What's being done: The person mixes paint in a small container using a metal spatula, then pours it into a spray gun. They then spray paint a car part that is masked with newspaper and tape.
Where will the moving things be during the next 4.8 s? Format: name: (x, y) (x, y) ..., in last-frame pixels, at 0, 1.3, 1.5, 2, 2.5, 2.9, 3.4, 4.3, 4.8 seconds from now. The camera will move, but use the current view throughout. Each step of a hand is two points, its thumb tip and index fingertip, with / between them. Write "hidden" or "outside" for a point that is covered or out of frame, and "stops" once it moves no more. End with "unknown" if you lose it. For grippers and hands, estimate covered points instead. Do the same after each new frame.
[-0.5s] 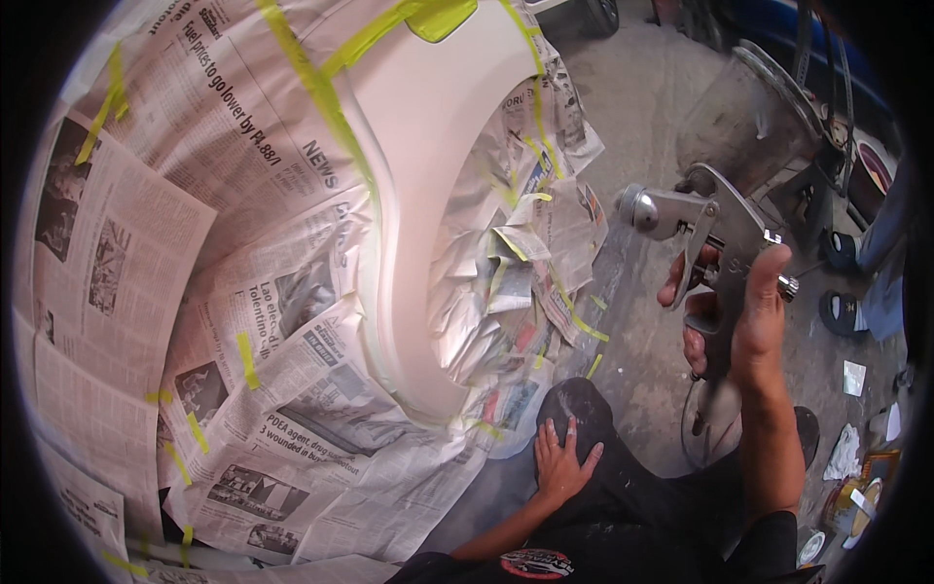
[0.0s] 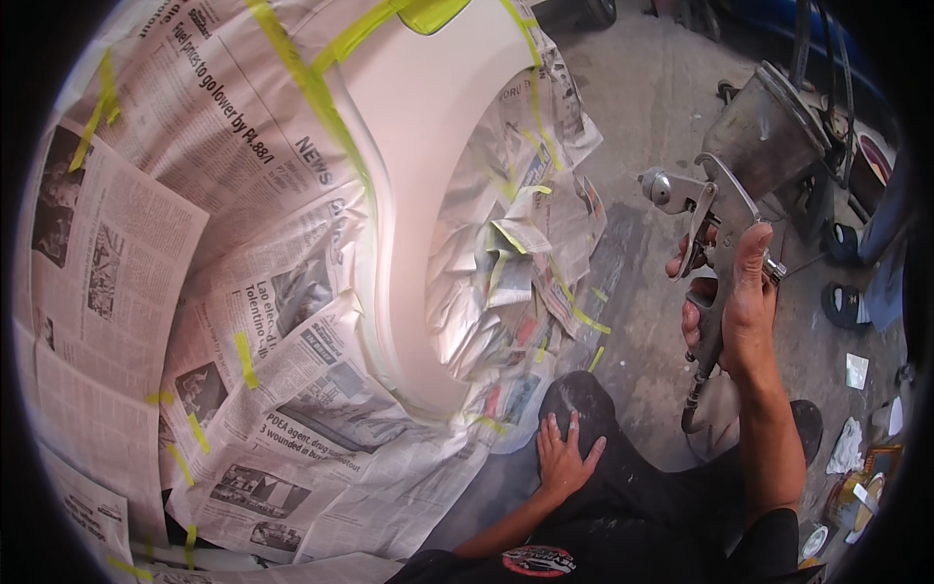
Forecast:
metal spray gun with paint cup: (734, 204) (677, 391) (680, 370) (632, 427) (631, 428) (650, 399) (661, 381) (738, 357) (499, 411)
left hand: (602, 442)/(572, 412) (604, 448)/(576, 414) (608, 441)/(579, 410) (609, 443)/(581, 408) (610, 442)/(581, 410) (610, 441)/(580, 410) (609, 445)/(582, 410) (579, 507)/(550, 487) (398, 501)/(402, 493)
right hand: (771, 220)/(689, 248) (758, 414)/(655, 410) (709, 400)/(654, 407) (652, 453)/(629, 469) (649, 454)/(627, 470) (670, 439)/(637, 438) (701, 428)/(649, 431) (768, 432)/(711, 467) (294, 497)/(397, 559)

